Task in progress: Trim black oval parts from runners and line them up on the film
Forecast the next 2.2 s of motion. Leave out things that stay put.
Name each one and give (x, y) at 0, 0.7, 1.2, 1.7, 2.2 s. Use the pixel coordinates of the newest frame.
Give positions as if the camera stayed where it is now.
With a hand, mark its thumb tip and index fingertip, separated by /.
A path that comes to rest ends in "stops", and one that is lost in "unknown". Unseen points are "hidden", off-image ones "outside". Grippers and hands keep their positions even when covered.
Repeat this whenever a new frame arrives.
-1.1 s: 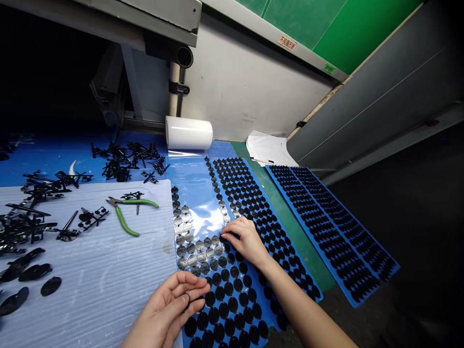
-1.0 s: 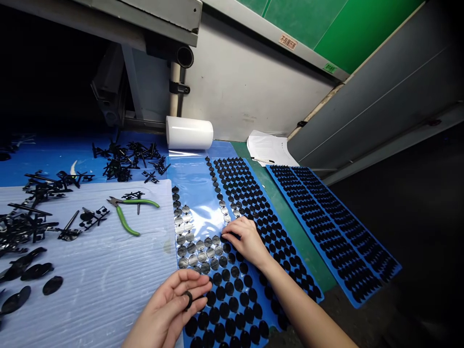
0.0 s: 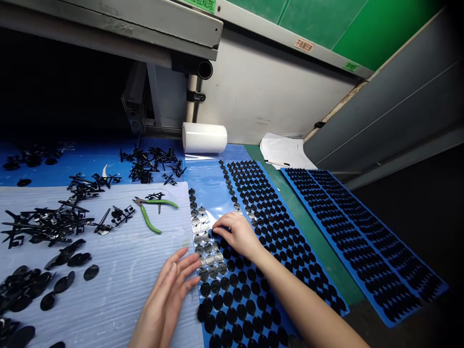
left hand: (173, 260)/(185, 248) (102, 273)/(109, 268) (63, 291)/(69, 284) unknown

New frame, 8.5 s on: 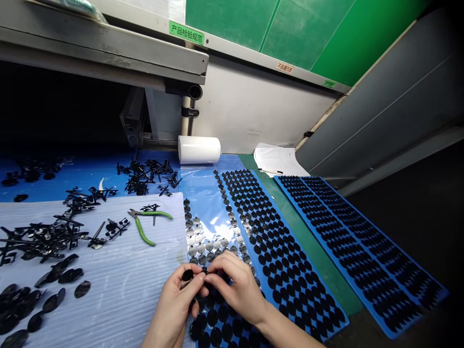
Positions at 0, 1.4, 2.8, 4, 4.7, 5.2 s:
handful of black oval parts: (190, 290) (197, 308) (181, 301) (189, 305) (188, 308) (192, 318)
left hand: (207, 270)/(202, 270) (210, 289)/(210, 302) (195, 264)/(201, 268) (200, 273)/(208, 264) (200, 277)/(208, 278) (194, 266)/(219, 292)
right hand: (207, 279)/(208, 278) (203, 283)/(196, 284) (192, 280)/(194, 267) (214, 229)/(210, 226) (201, 294)/(200, 288) (204, 294)/(198, 295)

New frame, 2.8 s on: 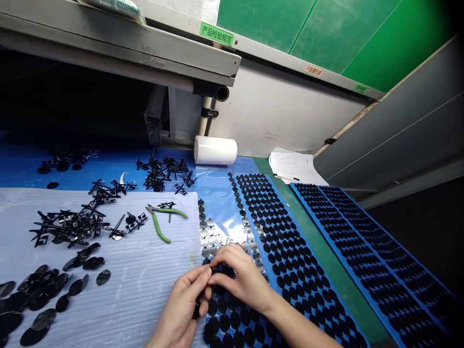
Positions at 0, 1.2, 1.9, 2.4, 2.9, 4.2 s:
handful of black oval parts: (198, 304) (206, 309) (205, 312) (209, 323) (212, 327) (216, 325)
left hand: (212, 268)/(217, 272) (218, 278)/(224, 269) (217, 281)/(226, 284) (211, 270)/(236, 299) (228, 294)/(232, 290) (234, 297)/(229, 291)
right hand: (209, 283)/(212, 271) (230, 233)/(226, 229) (220, 300)/(218, 293) (223, 300)/(215, 299) (239, 233)/(239, 236) (226, 296)/(222, 295)

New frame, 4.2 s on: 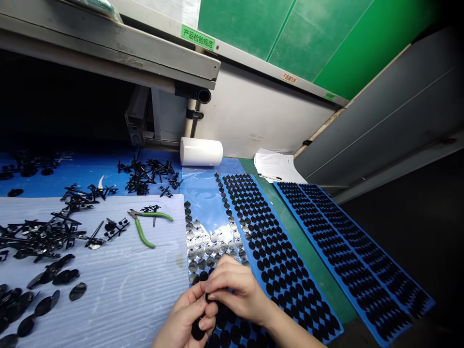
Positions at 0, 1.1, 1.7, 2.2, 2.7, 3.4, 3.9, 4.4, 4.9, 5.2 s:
handful of black oval parts: (199, 326) (187, 328) (193, 301) (183, 292) (186, 288) (190, 283) hidden hidden hidden (199, 284)
black oval part: hidden hidden hidden (213, 234) (204, 229) stops
left hand: (217, 295)/(213, 290) (202, 280)/(210, 277) (205, 288)/(205, 263) (196, 280)/(194, 267) (189, 273)/(195, 286) (193, 281)/(202, 278) (197, 324)/(218, 313) (198, 327)/(220, 312) (208, 315)/(227, 305) (203, 281)/(211, 280)
right hand: (209, 295)/(205, 295) (229, 233)/(227, 231) (198, 291)/(199, 283) (215, 233)/(212, 230) (204, 226)/(203, 227) (206, 225)/(204, 226) (210, 225)/(207, 226) (204, 227)/(203, 229) (203, 227)/(202, 228) (208, 227)/(206, 224)

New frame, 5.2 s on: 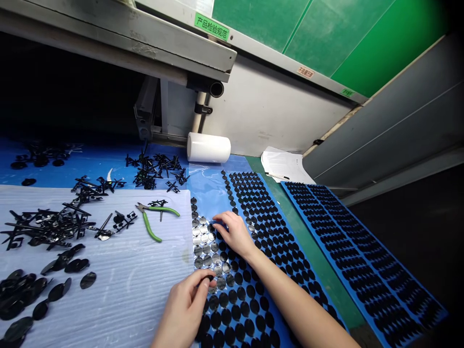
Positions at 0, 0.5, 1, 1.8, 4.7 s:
handful of black oval parts: (206, 281) (203, 276) (201, 271) (197, 282) hidden
left hand: (210, 278)/(218, 278) (213, 284)/(224, 284) (202, 264)/(210, 265) (204, 277)/(205, 267) (177, 271)/(170, 291)
right hand: (215, 224)/(213, 221) (213, 225)/(216, 224) (211, 260)/(207, 259) (218, 222)/(217, 224) (185, 295)/(186, 266)

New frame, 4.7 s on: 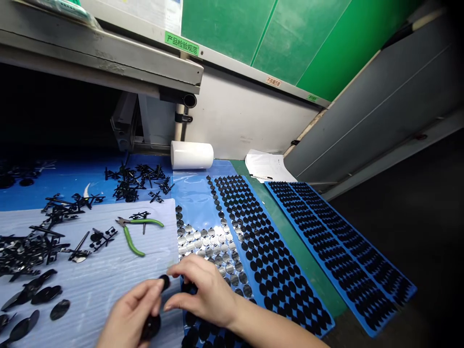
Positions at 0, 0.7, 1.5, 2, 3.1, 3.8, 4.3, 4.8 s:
handful of black oval parts: (151, 325) (179, 323) (180, 308) (168, 315) (170, 291) hidden hidden (172, 286)
black oval part: (164, 282) (194, 264) (217, 230) hidden hidden hidden hidden hidden
black oval part: hidden hidden hidden (182, 282) (194, 224) stops
left hand: (157, 283)/(152, 306) (188, 279)/(188, 291) (186, 288)/(188, 283) (181, 277)/(186, 278) (182, 285)/(179, 278) (196, 300)/(212, 289) (192, 305)/(210, 292) (189, 271)/(197, 269)
right hand: (165, 308)/(166, 277) (198, 252)/(195, 254) (218, 226)/(216, 227) (182, 284)/(175, 277) (193, 222)/(193, 223) (199, 222)/(195, 223) (194, 223)/(195, 224) (198, 221)/(194, 219)

